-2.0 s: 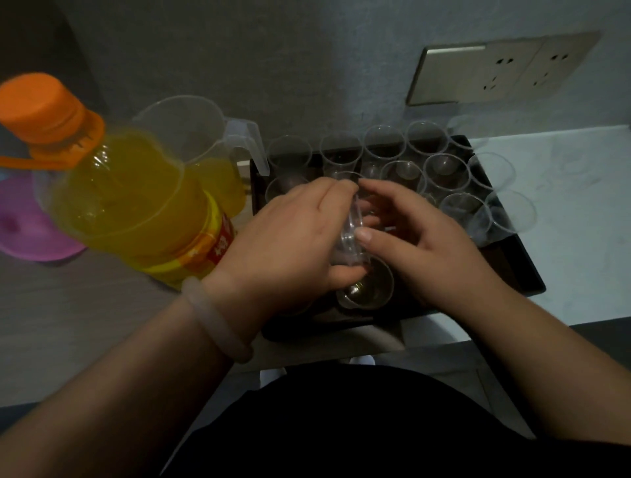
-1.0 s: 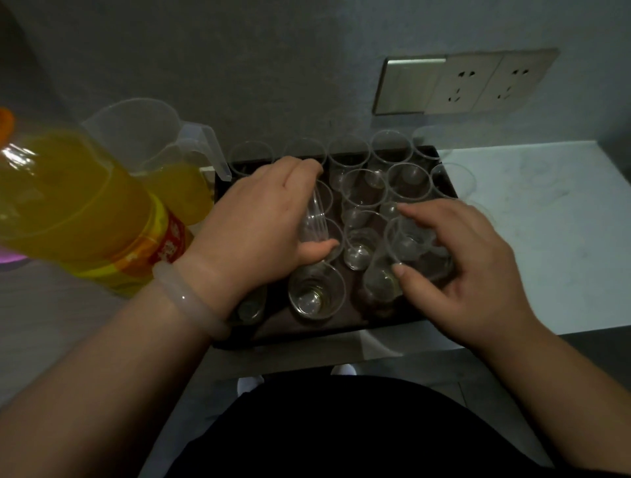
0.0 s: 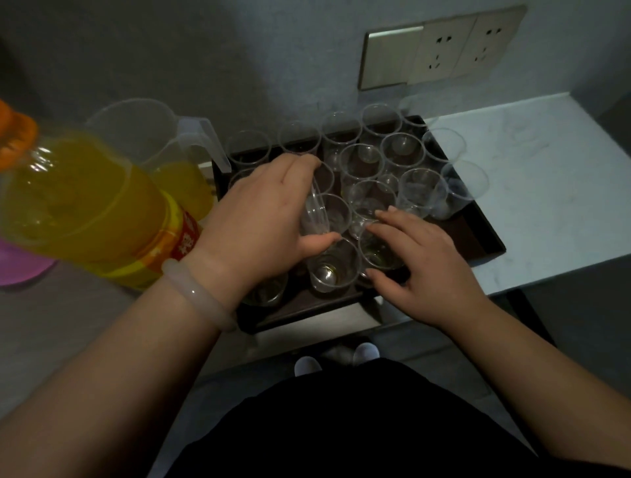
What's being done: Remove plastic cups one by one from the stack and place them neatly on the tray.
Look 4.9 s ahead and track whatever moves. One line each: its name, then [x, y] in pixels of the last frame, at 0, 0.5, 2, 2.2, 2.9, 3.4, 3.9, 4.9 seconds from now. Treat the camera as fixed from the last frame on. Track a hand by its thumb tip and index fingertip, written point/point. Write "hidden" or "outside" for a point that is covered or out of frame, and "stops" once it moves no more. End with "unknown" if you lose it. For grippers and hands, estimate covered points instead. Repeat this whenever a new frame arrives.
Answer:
clear plastic cup: hidden [362, 203] [440, 237] [437, 238] [430, 234] stops
clear plastic cup: [313, 209] [352, 206] [384, 185] [393, 192] [409, 182] [460, 144] [516, 169] [478, 217]
left hand: [341, 234]/[315, 158] [380, 240]/[365, 158] [429, 214]/[398, 132] [438, 220]/[409, 138] [448, 214]/[425, 123] [473, 199]/[436, 101] [448, 179]/[428, 145] [457, 178]/[426, 136]
right hand: [368, 269]/[366, 223] [384, 201]/[392, 138] [441, 255]/[425, 215] [435, 255]/[423, 217] [465, 193]/[452, 150] [480, 143]/[486, 78] [536, 168]/[524, 115] [479, 227]/[467, 170]

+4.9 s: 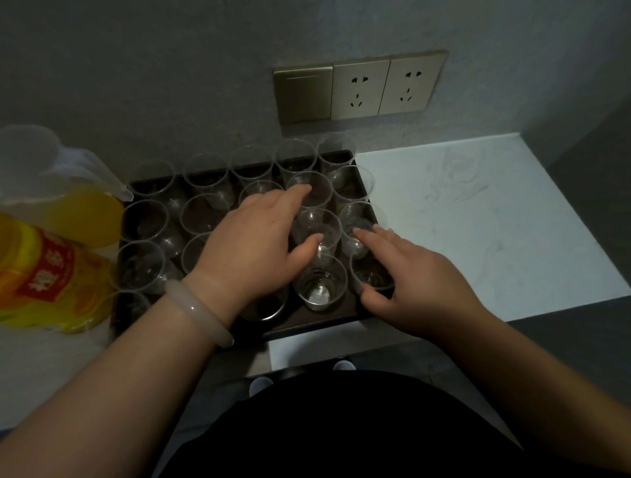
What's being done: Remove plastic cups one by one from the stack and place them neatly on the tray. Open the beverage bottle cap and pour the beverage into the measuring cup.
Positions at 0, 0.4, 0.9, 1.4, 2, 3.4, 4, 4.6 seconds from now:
large orange drink bottle: [47, 276] [47, 276] [47, 276] [47, 276] [47, 276] outside outside outside
left hand: [323, 234]/[306, 185] [321, 238]/[305, 186] [312, 233]/[297, 184] [221, 234]/[224, 198] [39, 272]/[64, 239] outside outside outside
right hand: [358, 284]/[352, 221] [359, 284]/[355, 227] [352, 273]/[356, 226] [225, 247]/[238, 216] [122, 204]/[125, 181] outside outside outside

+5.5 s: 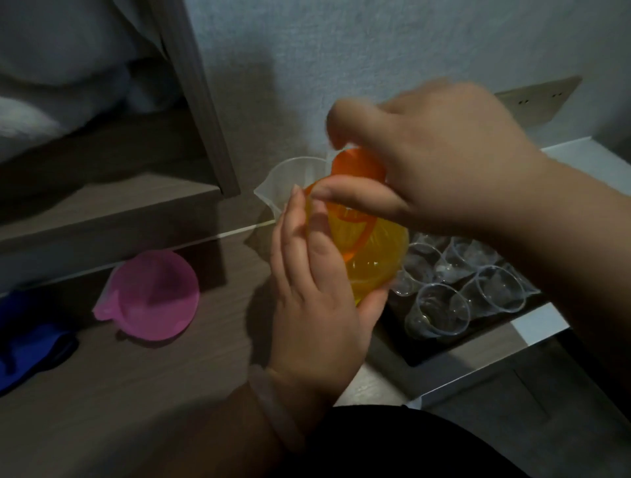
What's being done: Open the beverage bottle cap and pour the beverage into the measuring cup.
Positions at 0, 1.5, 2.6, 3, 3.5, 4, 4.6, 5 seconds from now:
large orange drink bottle: [365, 241] [362, 244] [361, 241] [362, 241] [363, 247] [366, 250] [351, 259] [303, 279]
orange bottle cap: [358, 167] [360, 168] [429, 253] [413, 287] [369, 371] [365, 380] stops
left hand: [394, 273]/[309, 204] [396, 276]/[312, 200] [391, 276]/[308, 199] [389, 274]/[306, 198] [395, 281]/[309, 197] [401, 289]/[316, 203] [381, 295]/[326, 221] [343, 324]/[273, 248]
right hand: [311, 176]/[348, 141] [343, 183]/[331, 134] [447, 255]/[433, 233] [422, 300]/[425, 277] [371, 389]/[365, 362] [363, 406]/[360, 372] [380, 277]/[400, 201] [334, 301]/[353, 222]

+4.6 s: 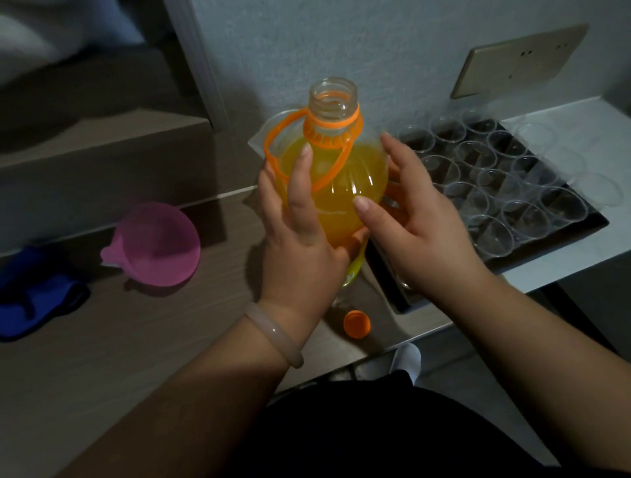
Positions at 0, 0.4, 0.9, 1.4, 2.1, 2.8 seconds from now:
large orange drink bottle: [333, 187] [287, 202] [270, 205] [269, 205] [261, 208] [189, 248]
clear plastic measuring cup: [271, 133] [271, 133] [271, 133] [301, 132] [315, 157] [287, 192]
left hand: [364, 227]/[309, 149] [325, 248]/[256, 169] [320, 256]/[230, 182] [316, 260]/[228, 184] [307, 255]/[219, 184] [249, 299]/[147, 227]
right hand: [359, 198]/[382, 132] [315, 220]/[336, 153] [353, 162]/[356, 135] [342, 149]/[344, 105] [326, 174]/[344, 151] [308, 215]/[335, 192]

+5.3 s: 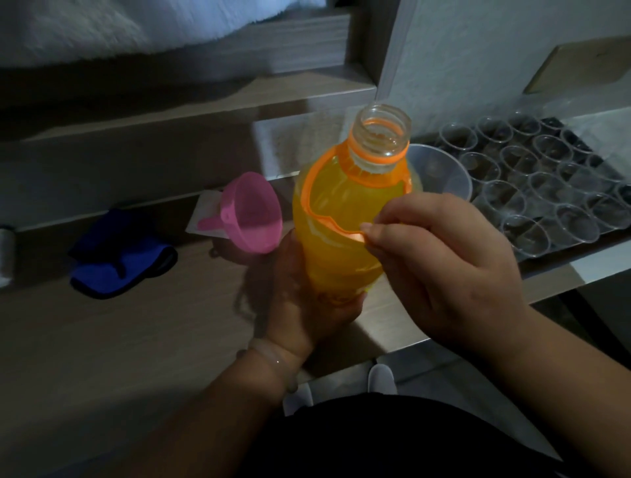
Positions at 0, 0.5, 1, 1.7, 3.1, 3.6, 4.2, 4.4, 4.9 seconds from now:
large orange drink bottle: [350, 212] [344, 207] [362, 199] [341, 208] [307, 221] [305, 218] [307, 213] [308, 212] [303, 221]
right hand: [376, 234]/[372, 224] [352, 235]/[338, 203] [396, 194]/[385, 175] [389, 195]/[387, 158] [342, 192]/[373, 148] [328, 197]/[370, 141] [334, 194]/[377, 140] [335, 195]/[378, 140] [330, 200]/[382, 135]

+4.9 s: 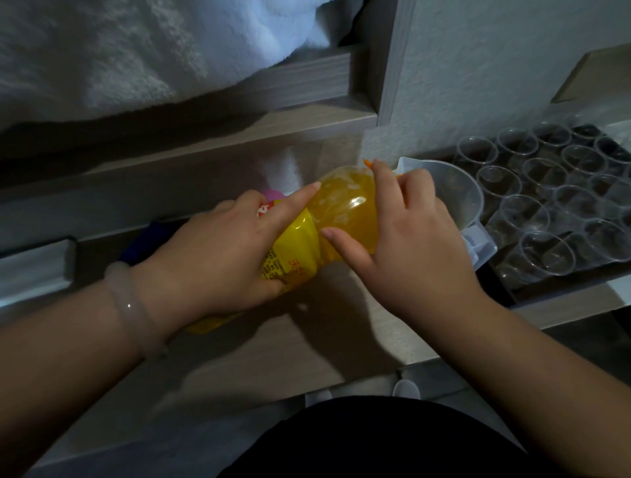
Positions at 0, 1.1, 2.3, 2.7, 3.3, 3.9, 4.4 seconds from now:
large orange drink bottle: [306, 239] [305, 241] [335, 240] [350, 235] stops
left hand: [295, 285]/[317, 175] [294, 286]/[318, 174] [326, 305]/[317, 192] [356, 307]/[307, 216] [374, 291]/[316, 235] [331, 282]/[315, 229] [334, 286]/[307, 232]
right hand: [329, 221]/[382, 159] [330, 224]/[384, 164] [341, 236]/[392, 155] [355, 253]/[353, 193] [371, 252]/[367, 256] [399, 234]/[396, 207] [397, 248]/[403, 203]

